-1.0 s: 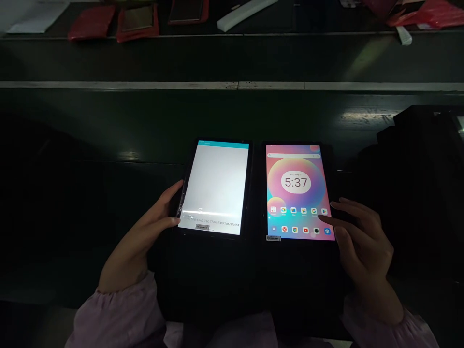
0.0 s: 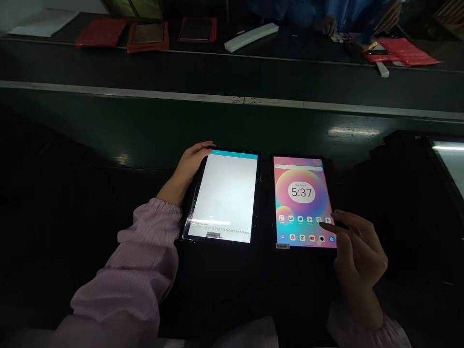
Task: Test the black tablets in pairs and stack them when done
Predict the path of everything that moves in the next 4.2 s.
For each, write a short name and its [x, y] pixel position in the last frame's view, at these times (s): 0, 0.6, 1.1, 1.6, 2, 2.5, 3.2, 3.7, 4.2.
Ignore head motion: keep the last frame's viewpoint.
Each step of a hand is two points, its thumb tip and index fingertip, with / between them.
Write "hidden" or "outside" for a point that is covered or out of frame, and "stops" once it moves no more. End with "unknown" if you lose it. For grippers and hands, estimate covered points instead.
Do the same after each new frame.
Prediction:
left hand: [210, 150]/[215, 146] [199, 152]/[207, 148] [193, 190]/[195, 176] [188, 190]/[197, 180] [188, 194]/[195, 184] [187, 192]/[194, 185] [194, 199]/[196, 184] stops
right hand: [333, 227]/[315, 223] [299, 244]/[285, 243] [288, 230]/[274, 223] [254, 215]/[245, 208] [249, 208]/[247, 213] [240, 195]/[234, 187] [247, 194]/[239, 192] [220, 213]/[214, 208] [222, 217]/[213, 213]

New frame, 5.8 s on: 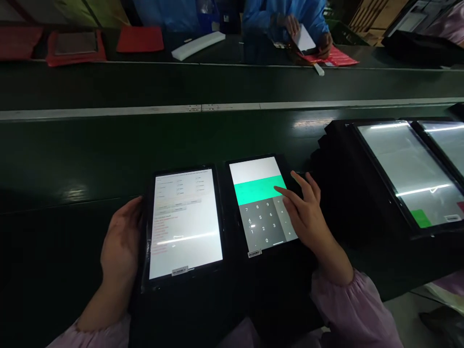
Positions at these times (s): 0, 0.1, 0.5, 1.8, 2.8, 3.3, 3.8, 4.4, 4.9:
right hand: [284, 198]/[272, 188] [280, 196]/[267, 188] [281, 195]/[268, 187] [282, 192]/[271, 186] [283, 190]/[279, 180] [275, 193]/[262, 189] [247, 229]/[239, 232] [263, 181]/[256, 174] [271, 183]/[260, 189]

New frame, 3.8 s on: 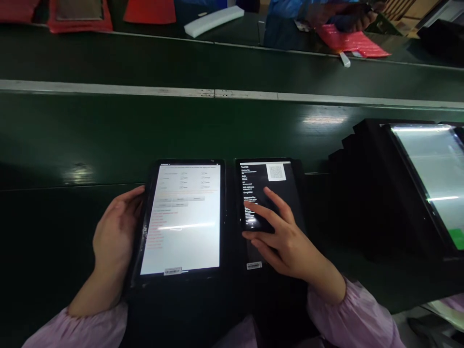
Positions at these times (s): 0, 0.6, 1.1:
right hand: [255, 235]/[245, 236] [277, 182]/[268, 173] [286, 186]/[272, 191]

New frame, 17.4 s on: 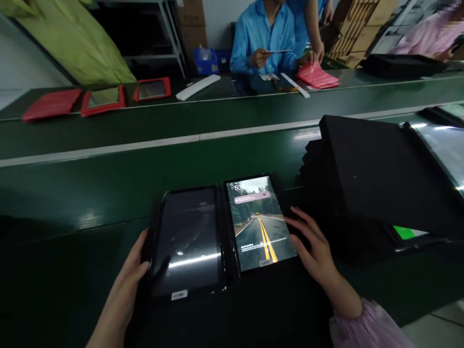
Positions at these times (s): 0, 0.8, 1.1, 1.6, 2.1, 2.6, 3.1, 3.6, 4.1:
left hand: [152, 245]/[145, 223] [136, 248]/[141, 248] [139, 250]/[143, 260] [179, 269]/[146, 231] [167, 273]/[137, 231] [160, 276]/[140, 233] [153, 276]/[135, 232] [158, 282]/[142, 236] [132, 238]/[135, 228]
right hand: [288, 233]/[280, 221] [295, 223]/[286, 216] [289, 224]/[283, 223] [273, 252]/[261, 254] [258, 256]/[249, 257] [248, 267]/[238, 264] [266, 248]/[252, 250] [273, 214]/[261, 211] [267, 213]/[257, 205]

